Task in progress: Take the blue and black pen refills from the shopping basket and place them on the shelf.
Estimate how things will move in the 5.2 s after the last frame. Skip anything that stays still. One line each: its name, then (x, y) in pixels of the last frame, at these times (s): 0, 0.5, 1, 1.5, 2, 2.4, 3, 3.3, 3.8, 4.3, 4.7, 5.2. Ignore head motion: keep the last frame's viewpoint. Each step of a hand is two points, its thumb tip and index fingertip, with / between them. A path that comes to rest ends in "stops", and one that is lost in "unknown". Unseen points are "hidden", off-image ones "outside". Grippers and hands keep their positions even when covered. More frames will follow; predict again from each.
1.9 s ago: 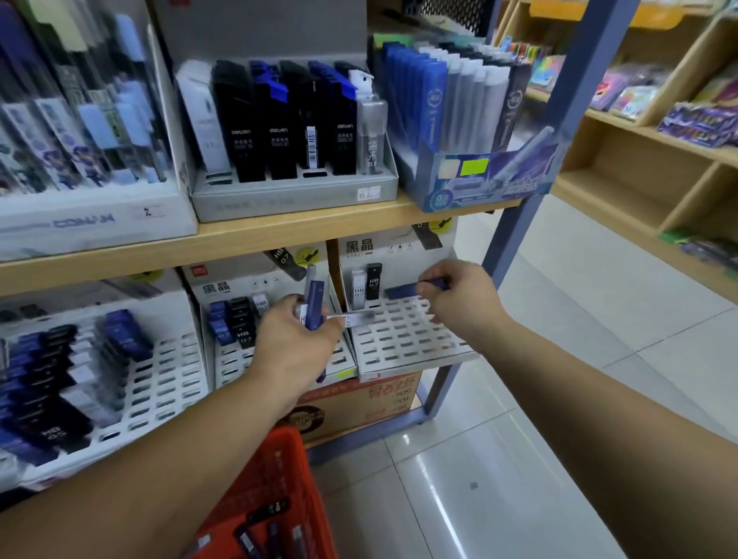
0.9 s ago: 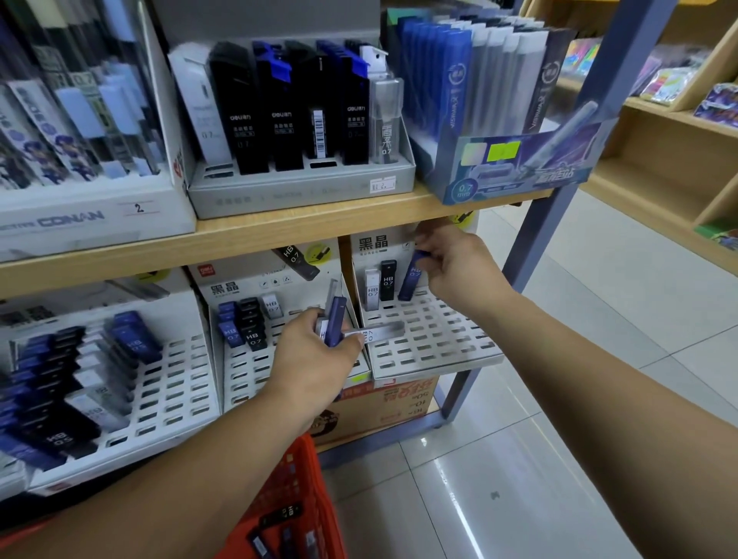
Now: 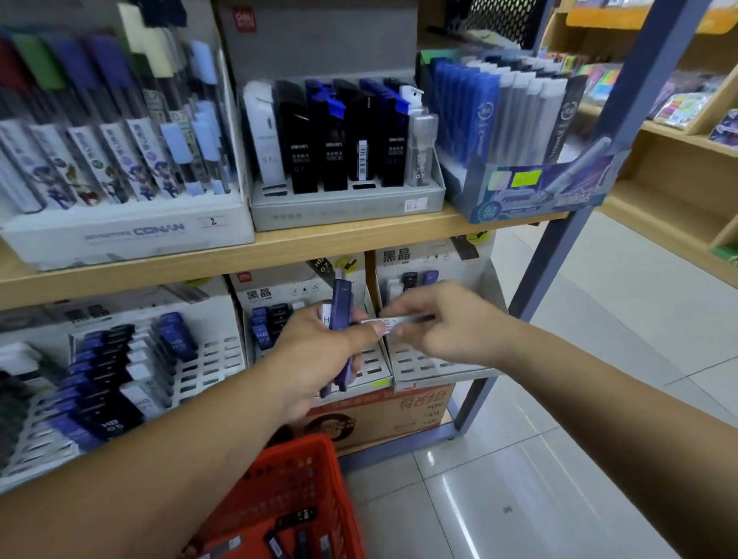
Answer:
gray refill case: (398, 322) (428, 306) (398, 305) stops
blue refill case: (341, 309) (331, 332) (359, 331) (341, 331) (336, 355) (306, 371) (281, 368) (320, 406) (432, 290) (431, 296) hidden hidden
gray refill case: hidden hidden hidden hidden hidden hidden hidden (273, 297) (359, 302) (363, 309) (364, 302) (350, 303)
white HB refill case: (326, 312) (319, 337) (348, 337) (330, 335) (323, 357) (286, 376) (207, 352) (261, 333) (348, 333) (346, 337) (346, 336) (332, 337)
left hand: (383, 322)/(366, 322) (362, 355)/(344, 353) (397, 358)/(391, 352) (386, 358)/(376, 357) (369, 404)/(373, 389) (333, 424)/(335, 416) (267, 346)/(256, 364) (313, 343)/(307, 340) (385, 368)/(374, 359) (393, 347)/(380, 351) (388, 360)/(376, 351) (375, 363)/(364, 356)
right hand: (393, 327)/(381, 322) (427, 306)/(436, 296) (410, 301)/(394, 293) (402, 299)/(397, 290) (348, 356)/(338, 326) (324, 362)/(319, 349) (321, 360)/(310, 354) (315, 410)/(304, 381) (433, 300)/(436, 285) (442, 304)/(428, 289) (391, 280)/(403, 288) (391, 289)/(392, 296)

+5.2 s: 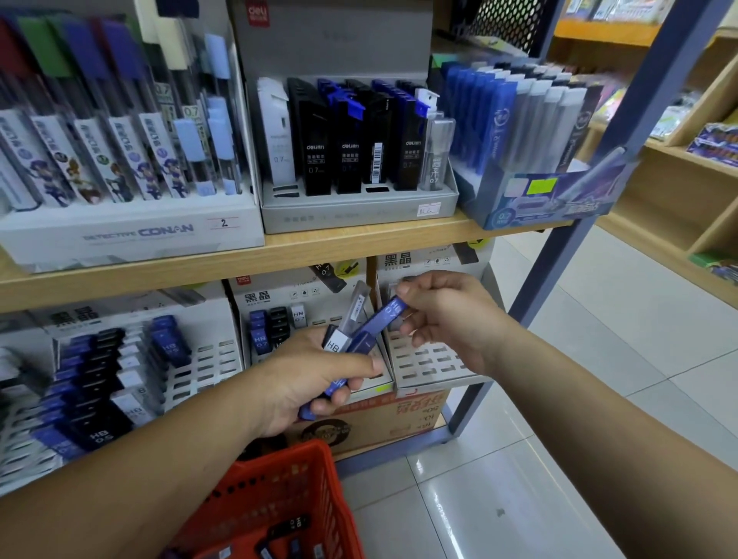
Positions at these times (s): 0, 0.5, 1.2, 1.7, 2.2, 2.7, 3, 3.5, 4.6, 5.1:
blue refill case: (378, 323) (417, 309) (438, 306) stops
gray refill case: (355, 308) (376, 285) (391, 310) (398, 312) (404, 331) (397, 330) (399, 348) (407, 314) hidden hidden
blue refill case: hidden hidden hidden hidden hidden (350, 310) (359, 311) (352, 343) (354, 343) (371, 339)
blue refill case: hidden hidden hidden hidden hidden hidden hidden (335, 390) (358, 359) (316, 365)
white HB refill case: (337, 342) (355, 322) (371, 341) (373, 341) (344, 327) (334, 314) (344, 315) (336, 349) (331, 354) (294, 361)
left hand: (381, 369)/(369, 361) (397, 321)/(383, 340) (414, 344)/(399, 353) (419, 356)/(399, 358) (389, 333)/(368, 349) (374, 306)/(358, 339) (390, 310)/(368, 336) (371, 327)/(376, 352) (365, 366)/(363, 375) (315, 374)/(307, 385)
right hand: (396, 293)/(396, 300) (425, 298)/(425, 294) (451, 300)/(445, 294) (418, 284)/(416, 267) (421, 310)/(419, 312) (415, 303)/(415, 334) (396, 344)/(391, 338) (412, 319)/(412, 315) (355, 342)/(360, 334) (394, 321)/(393, 320)

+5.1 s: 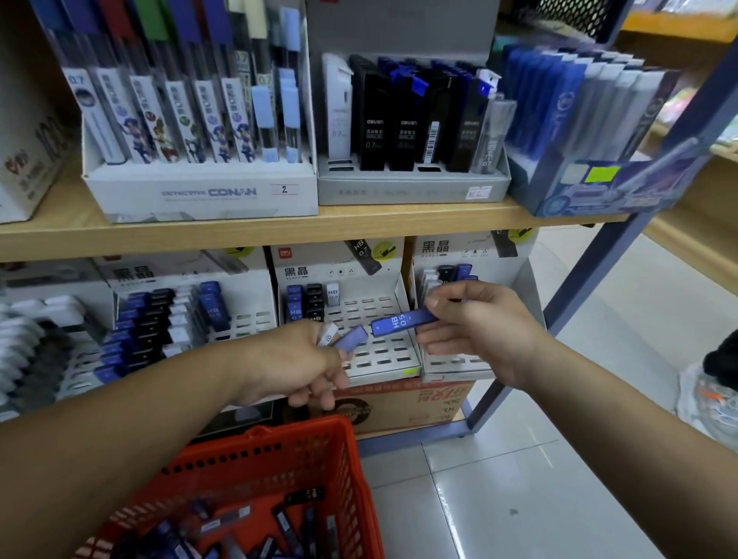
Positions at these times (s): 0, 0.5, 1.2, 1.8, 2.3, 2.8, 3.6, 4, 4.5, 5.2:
blue refill case: (404, 322) (411, 332) (272, 330) (221, 307) (218, 320) (216, 318) stops
blue refill case: (348, 341) (376, 287) (189, 383) (150, 392) (150, 368) (162, 337) (283, 349) (373, 316) (369, 312) (332, 316)
white HB refill case: (327, 335) (353, 290) (238, 334) (115, 381) (106, 373) (115, 351) (210, 372) (303, 304) (334, 296) (334, 299)
left hand: (347, 350)/(338, 360) (383, 297)/(381, 314) (197, 371)/(192, 405) (144, 389)/(146, 408) (126, 382)/(139, 392) (129, 362)/(123, 386) (199, 351)/(214, 355) (301, 300)/(296, 291) (330, 284)/(335, 282) (286, 285)/(302, 274)
right hand: (429, 306)/(427, 305) (424, 343)/(422, 339) (253, 326)/(261, 315) (226, 310)/(227, 301) (225, 320)/(211, 316) (200, 329)/(149, 318) (288, 350)/(284, 339) (370, 314)/(371, 310) (373, 316)/(380, 309) (341, 315)/(342, 309)

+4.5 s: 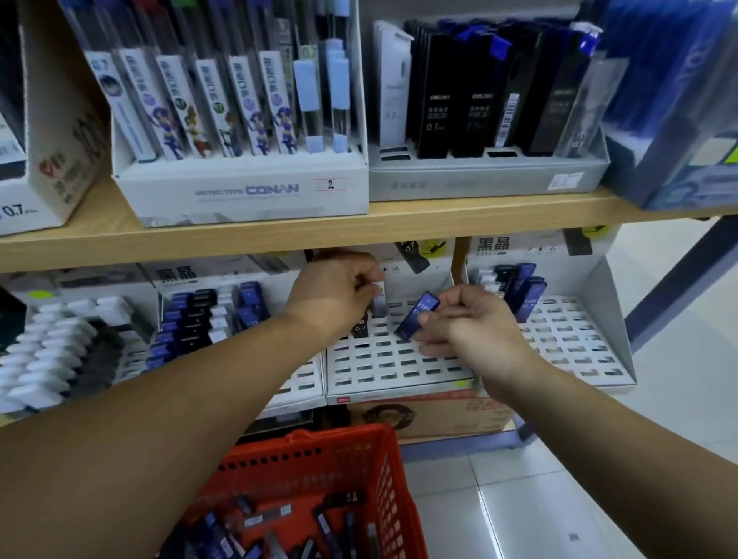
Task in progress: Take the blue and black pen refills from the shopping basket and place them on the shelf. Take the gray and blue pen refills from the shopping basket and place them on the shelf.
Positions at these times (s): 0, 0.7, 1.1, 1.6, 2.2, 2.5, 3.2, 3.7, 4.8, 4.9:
blue refill case: (416, 316) (377, 319) (335, 306) (339, 320) stops
red shopping basket: (294, 505) (294, 505) (294, 505) (294, 505) (294, 505) (294, 505) (294, 505) outside outside outside
left hand: (374, 285)/(379, 283) (328, 287)/(345, 275) (334, 295)/(344, 282) (338, 312)/(339, 300) (332, 307)/(338, 299) (332, 315)/(342, 310) (279, 457)/(283, 456) outside outside outside
right hand: (422, 321)/(429, 313) (387, 321)/(388, 313) (380, 310)/(381, 310) (363, 372)/(378, 318) (363, 372)/(379, 316) (363, 375)/(384, 317) (311, 551)/(334, 543) outside outside/(468, 536) outside/(470, 545)

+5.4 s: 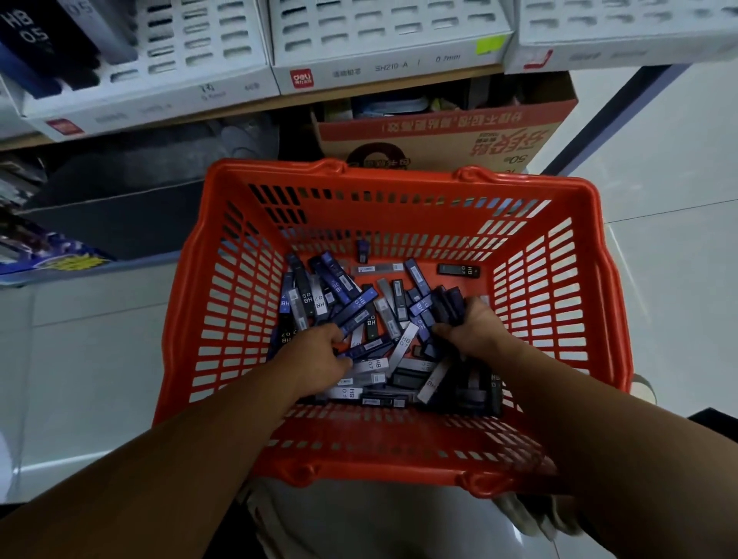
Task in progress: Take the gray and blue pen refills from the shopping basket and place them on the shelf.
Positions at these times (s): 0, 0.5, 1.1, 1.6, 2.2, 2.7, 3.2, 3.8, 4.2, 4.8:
bunch of blue, black and gray refill cases: (315, 292) (313, 287) (324, 269) (338, 282) (346, 275) (235, 194) hidden hidden outside outside
gray refill case: hidden (454, 297) (469, 290) (467, 311) (444, 290) (366, 134) outside outside outside outside
left hand: (349, 357)/(344, 336) (325, 313)/(294, 290) (364, 272)/(289, 259) (357, 302)/(296, 275) (355, 313)/(351, 296) (287, 291)/(298, 230) outside outside outside outside
right hand: (431, 330)/(449, 313) (421, 310)/(425, 299) (446, 283)/(439, 297) (444, 302)/(436, 311) (410, 289)/(416, 297) (258, 66)/(298, 130) unknown

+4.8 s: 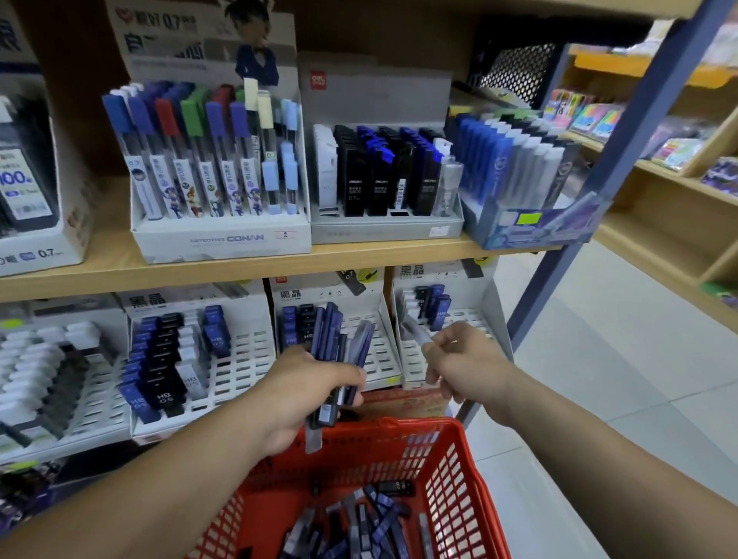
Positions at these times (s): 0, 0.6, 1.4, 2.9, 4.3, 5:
bunch of blue, black and gray refill cases: (332, 357) (341, 359) (339, 357) (322, 365) (373, 355) (335, 340)
gray refill case: (420, 337) (423, 323) (411, 324) hidden (415, 324) (415, 324)
blue refill case: (361, 348) (375, 349) (376, 347) (383, 371) (445, 314) (448, 315)
gray refill case: (354, 346) (367, 347) (369, 346) (352, 365) (408, 358) (405, 352)
left hand: (365, 379)/(355, 379) (374, 372)/(371, 376) (376, 371)/(370, 365) (364, 385)/(363, 366) (411, 362)/(404, 349) (378, 334)/(379, 336)
right hand: (422, 340)/(429, 349) (434, 320)/(431, 306) (417, 313)/(413, 305) (390, 328)/(384, 332) (447, 309)/(442, 295) (404, 359)/(398, 361)

